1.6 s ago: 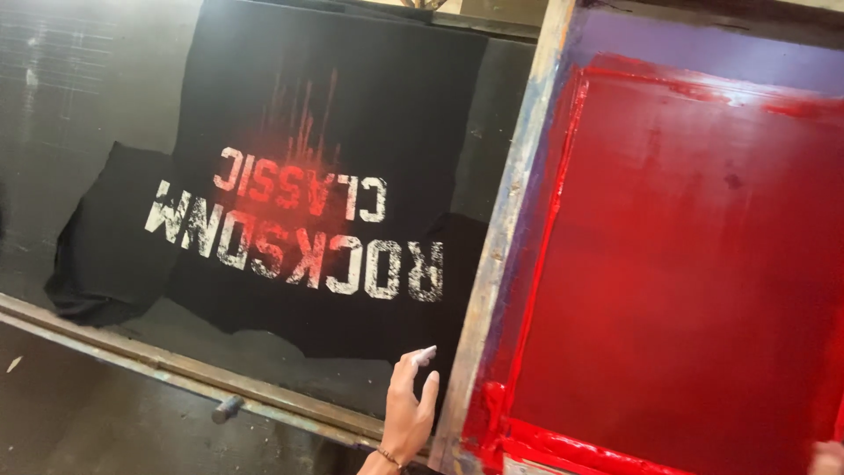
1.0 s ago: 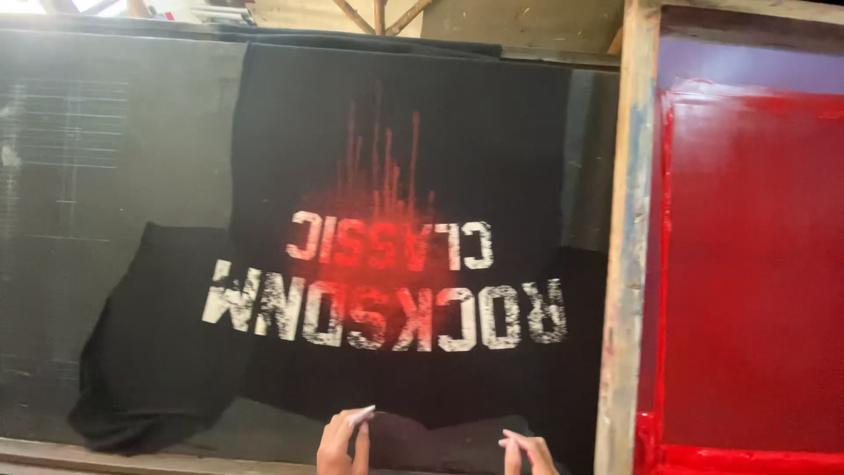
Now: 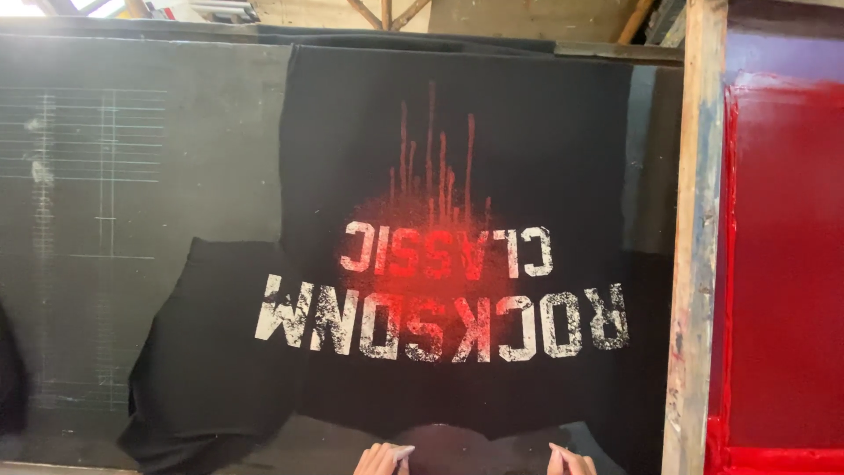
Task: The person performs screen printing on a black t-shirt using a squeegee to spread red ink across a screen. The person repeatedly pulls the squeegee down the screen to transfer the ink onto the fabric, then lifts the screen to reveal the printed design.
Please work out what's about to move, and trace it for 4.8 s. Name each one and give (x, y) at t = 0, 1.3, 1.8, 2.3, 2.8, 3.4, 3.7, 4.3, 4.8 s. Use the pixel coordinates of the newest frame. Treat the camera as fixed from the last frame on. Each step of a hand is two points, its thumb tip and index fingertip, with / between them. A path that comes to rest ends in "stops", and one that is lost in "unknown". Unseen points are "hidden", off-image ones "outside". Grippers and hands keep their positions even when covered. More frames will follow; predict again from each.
wooden printing screen with red ink: (791, 257) (791, 257) (791, 257) (791, 257) (791, 257) (791, 257) (791, 257) (776, 250) (740, 252)
left hand: (393, 460)/(412, 450) (401, 452)/(413, 451) (403, 455)/(414, 450) (404, 454)/(414, 451) (405, 453)/(415, 449) (532, 463)/(538, 456) (616, 456)/(613, 433) (616, 375)/(589, 349) (576, 359)/(560, 345)
right hand: (561, 450)/(551, 446) (563, 450)/(551, 447) (565, 450)/(552, 446) (568, 450)/(556, 447) (568, 446)/(556, 442) outside/(662, 466) outside/(820, 471) outside outside

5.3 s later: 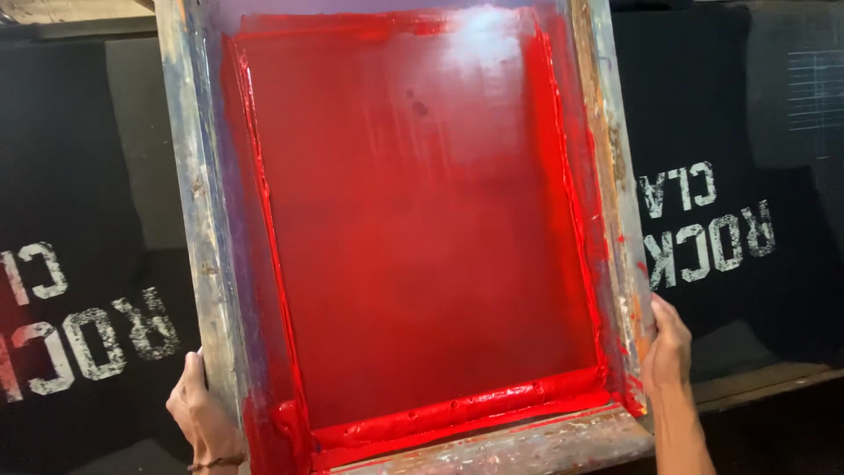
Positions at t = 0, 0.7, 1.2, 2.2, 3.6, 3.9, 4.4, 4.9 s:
wooden printing screen with red ink: (415, 211) (421, 217) (419, 215) (424, 191) (422, 203) stops
paint-stained squeegee: (494, 451) (473, 466) (474, 455) (479, 457) (474, 439) (476, 440) (477, 438) (485, 448)
left hand: (190, 354)/(229, 356) (166, 359)/(201, 332) (176, 351)/(208, 325) (191, 335)/(225, 333) (191, 292)/(206, 286) (191, 293)/(205, 284) (188, 294)/(211, 297) (233, 370)/(200, 355)
right hand: (656, 306)/(646, 293) (665, 298)/(647, 295) (671, 290)/(648, 287) (664, 290)/(648, 282) (640, 238)/(631, 228) (639, 241)/(633, 230) (639, 240)/(633, 229) (619, 299)/(643, 259)

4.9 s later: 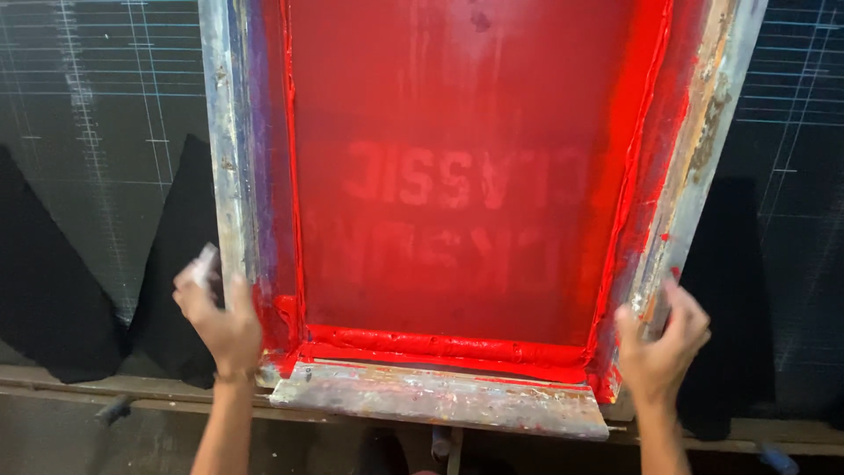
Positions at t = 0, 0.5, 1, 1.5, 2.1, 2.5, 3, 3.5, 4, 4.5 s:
paint-stained squeegee: (440, 400) (438, 399) (431, 364) (384, 343) (398, 364) (418, 376) (467, 344) (466, 351) (462, 358) (458, 359)
left hand: (236, 278)/(211, 258) (330, 409)/(329, 388) (322, 368)/(315, 341) (265, 318)/(249, 306) (288, 358)/(273, 349) (308, 370)/(297, 361) (351, 349)/(346, 328) (357, 358)/(349, 335) (357, 367)/(347, 345) (353, 366)/(345, 343)
right hand: (624, 313)/(670, 281) (539, 432)/(537, 399) (525, 385)/(555, 367) (469, 383)/(525, 371) (481, 389)/(533, 377) (516, 386)/(559, 389) (568, 359)/(602, 347) (562, 377)/(594, 358) (544, 378)/(581, 362) (555, 368)/(577, 368)

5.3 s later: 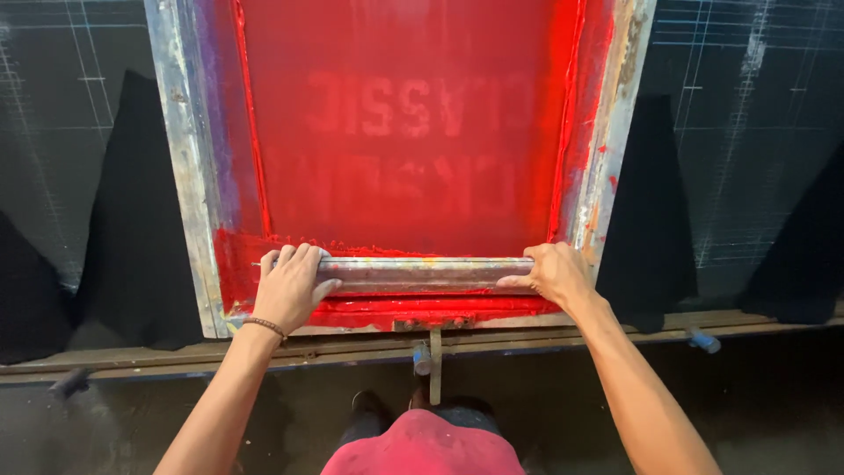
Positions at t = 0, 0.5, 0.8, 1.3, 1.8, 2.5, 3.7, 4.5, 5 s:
paint-stained squeegee: (422, 274) (416, 267) (412, 116) outside outside (407, 47) (404, 290) (408, 276) (399, 266)
left hand: (331, 288)/(322, 263) (330, 273)/(326, 249) (296, 111)/(282, 93) outside outside (244, 50)/(263, 25) (293, 304)/(298, 291) (312, 297)/(296, 275) (305, 283)/(294, 255)
right hand: (504, 286)/(530, 275) (497, 274)/(520, 269) (516, 127)/(535, 121) outside outside (493, 58)/(549, 58) (506, 271)/(522, 287) (485, 292)/(516, 281) (482, 278)/(508, 274)

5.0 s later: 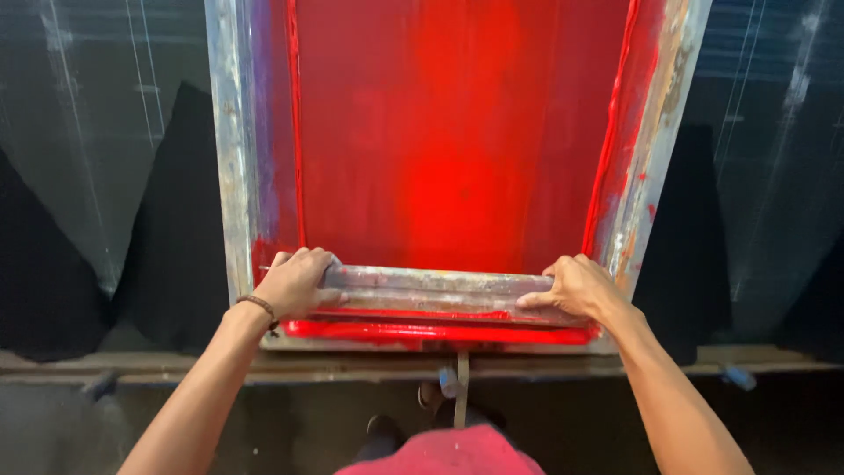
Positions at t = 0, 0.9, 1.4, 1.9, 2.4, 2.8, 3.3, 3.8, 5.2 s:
paint-stained squeegee: (435, 290) outside outside outside (467, 14) (461, 71) (454, 143) (448, 211) outside
left hand: (341, 302)/(331, 274) outside outside outside (327, 33)/(343, 0) (332, 82)/(345, 62) (333, 168)/(342, 138) (331, 232)/(346, 204) outside
right hand: (519, 307)/(545, 303) outside outside outside outside/(541, 14) (528, 53)/(530, 67) (502, 149)/(524, 137) (493, 210)/(516, 207) outside

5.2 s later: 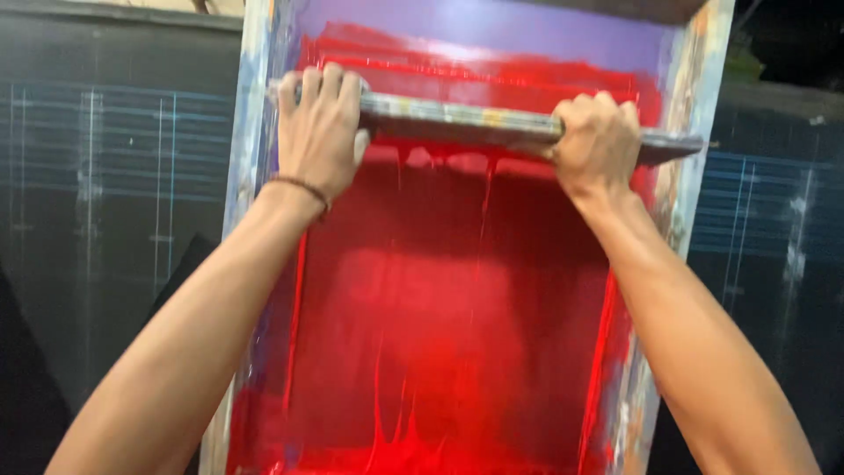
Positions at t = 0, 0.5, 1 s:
paint-stained squeegee: (491, 125) (487, 72) (477, 104)
left hand: (364, 133)/(354, 96) (351, 83)/(357, 33) (346, 115)/(360, 69)
right hand: (553, 114)/(565, 141) (559, 42)/(560, 77) (509, 99)/(550, 115)

